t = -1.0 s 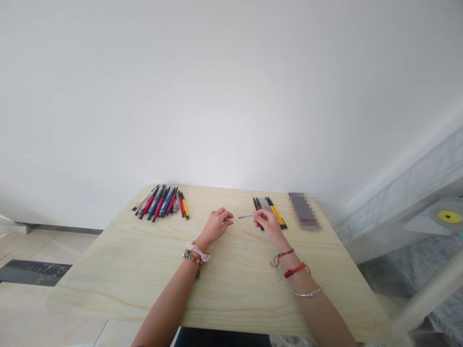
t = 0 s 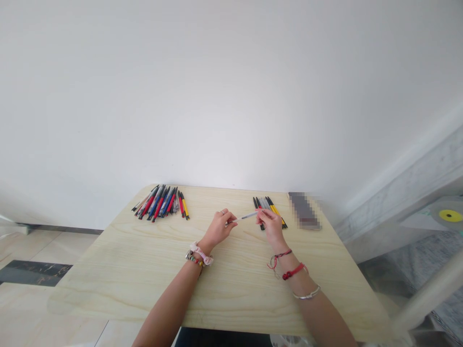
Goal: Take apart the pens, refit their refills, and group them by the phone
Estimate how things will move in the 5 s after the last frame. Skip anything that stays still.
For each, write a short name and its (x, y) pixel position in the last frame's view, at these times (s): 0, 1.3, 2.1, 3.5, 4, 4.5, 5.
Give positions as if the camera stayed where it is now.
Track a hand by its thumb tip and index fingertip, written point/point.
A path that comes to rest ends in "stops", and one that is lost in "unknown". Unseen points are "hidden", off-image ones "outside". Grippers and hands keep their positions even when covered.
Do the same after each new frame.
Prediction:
clear gray pen: (244, 218) (244, 212) (234, 209) (232, 212) (231, 213) (232, 212) (238, 210)
left hand: (236, 222)/(236, 221) (240, 221)/(238, 220) (238, 217)/(238, 218) (236, 216)/(235, 217) (239, 218)/(233, 218) (239, 218)/(232, 217) (227, 208)/(227, 207)
right hand: (258, 210)/(256, 210) (259, 208)/(257, 204) (240, 228)/(234, 224) (241, 230)/(235, 222) (243, 229)/(235, 221) (242, 230)/(235, 222) (250, 220)/(244, 216)

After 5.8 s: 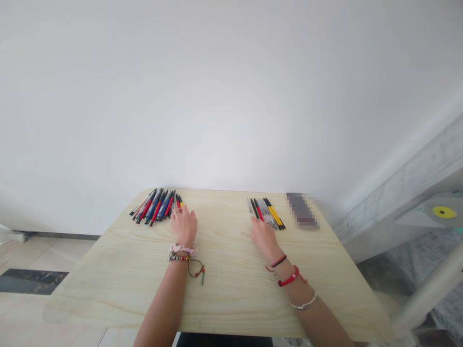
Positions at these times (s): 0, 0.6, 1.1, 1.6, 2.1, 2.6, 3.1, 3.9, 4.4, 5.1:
yellow pen barrel: (182, 205) (184, 206) (187, 207) (196, 203) (235, 217) (238, 228) (241, 224) (241, 222) (242, 225) (234, 227)
black pen grip and tip: (179, 199) (180, 199) (181, 199) (199, 192) (252, 212) (254, 219) (255, 217) (255, 217) (256, 218) (251, 218)
left hand: (193, 210)/(189, 206) (186, 214)/(186, 211) (191, 212)/(184, 214) (195, 210)/(193, 212) (225, 218)/(228, 219) (231, 232)/(231, 238) (239, 229)/(240, 233) (237, 225)/(240, 225) (239, 228)/(240, 234) (233, 228)/(233, 235)
right hand: (256, 226)/(251, 220) (257, 224)/(256, 226) (259, 222)/(257, 221) (258, 222)/(257, 220) (254, 209)/(253, 222) (256, 212)/(260, 227) (256, 209)/(259, 224) unknown

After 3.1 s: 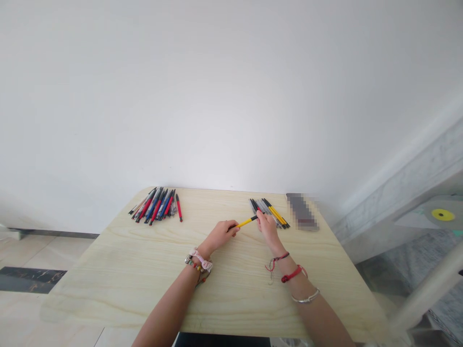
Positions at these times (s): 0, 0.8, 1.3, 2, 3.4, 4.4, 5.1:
yellow pen barrel: (242, 225) (242, 223) (243, 225) (236, 227) (233, 225) (220, 209) (218, 214)
thin pen refill: hidden hidden hidden hidden hidden (244, 207) (232, 215)
left hand: (239, 229)/(239, 233) (237, 225)/(240, 225) (239, 228)/(240, 234) (233, 228)/(234, 235) (228, 225)/(229, 231) (217, 212)/(220, 211) (222, 213)/(223, 215)

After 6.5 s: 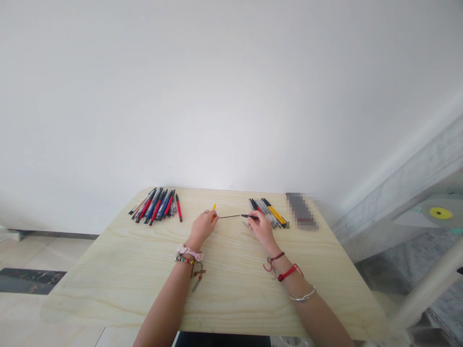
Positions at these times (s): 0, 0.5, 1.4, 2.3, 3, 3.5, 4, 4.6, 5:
black pen grip and tip: (250, 217) (244, 222) (240, 230) (240, 230) (240, 230) (240, 230) (240, 230) (240, 229) (248, 215)
left hand: (217, 216)/(216, 219) (217, 218)/(222, 207) (221, 218)/(220, 216) (223, 216)/(223, 217) (224, 216)/(227, 216) (224, 215)/(226, 216) (226, 217)/(229, 218) (213, 210)/(216, 211) (214, 211)/(217, 212)
right hand: (249, 217)/(247, 215) (245, 223)/(244, 223) (248, 223)/(249, 226) (256, 211)/(253, 209) (254, 213)/(251, 213) (255, 213)/(252, 213) (248, 217)/(246, 215) (241, 231)/(240, 231) (249, 217)/(248, 215)

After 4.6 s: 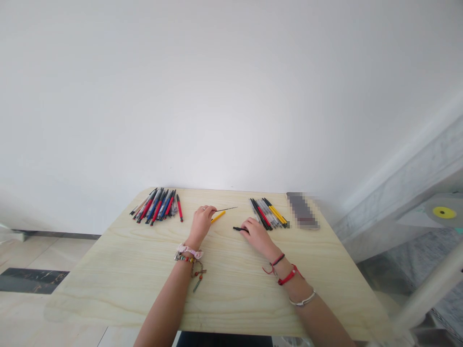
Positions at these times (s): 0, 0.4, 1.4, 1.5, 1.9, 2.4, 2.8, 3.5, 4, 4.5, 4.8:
yellow pen barrel: (217, 218) (217, 218) hidden hidden hidden (220, 216) (228, 216) (235, 219) stops
black pen grip and tip: (240, 229) (249, 215) (245, 219) (246, 218) (250, 215) (260, 211) (258, 210) (252, 215) stops
thin pen refill: (226, 209) (227, 212) (232, 218) (233, 218) (237, 219) (246, 213) (245, 212) hidden hidden hidden hidden
left hand: (213, 210)/(217, 211) (214, 211)/(218, 212) (226, 216)/(229, 217) (228, 217)/(231, 217) (234, 220)/(234, 219) (216, 218)/(216, 217) (224, 216)/(225, 216) (231, 219)/(233, 219) (232, 220)/(237, 217) stops
right hand: (242, 231)/(241, 231) (250, 216)/(248, 215) (245, 220)/(244, 218) (245, 219)/(246, 215) (248, 215)/(245, 213) (257, 210)/(256, 208) (256, 211)/(256, 209) (247, 216)/(246, 213) stops

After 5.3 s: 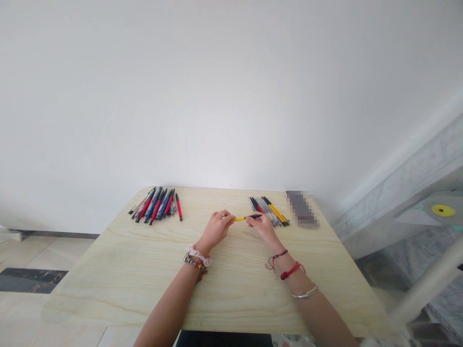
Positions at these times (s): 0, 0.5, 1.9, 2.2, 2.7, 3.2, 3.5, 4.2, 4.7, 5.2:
yellow pen barrel: (237, 220) (234, 218) (234, 221) (233, 220) (229, 213) (230, 218) (228, 218) (229, 220) (228, 218) (242, 213)
black pen grip and tip: (253, 217) (250, 217) (247, 218) (246, 220) (236, 200) (224, 203) (218, 202) (219, 206) (219, 202) (232, 203)
right hand: (245, 217)/(247, 218) (248, 218)/(248, 218) (251, 215)/(252, 222) (249, 214)/(254, 227) (252, 211)/(252, 215) (233, 235)/(229, 230) (235, 232)/(231, 229) (236, 231)/(232, 228) (236, 233)/(231, 226) (249, 219)/(248, 222)

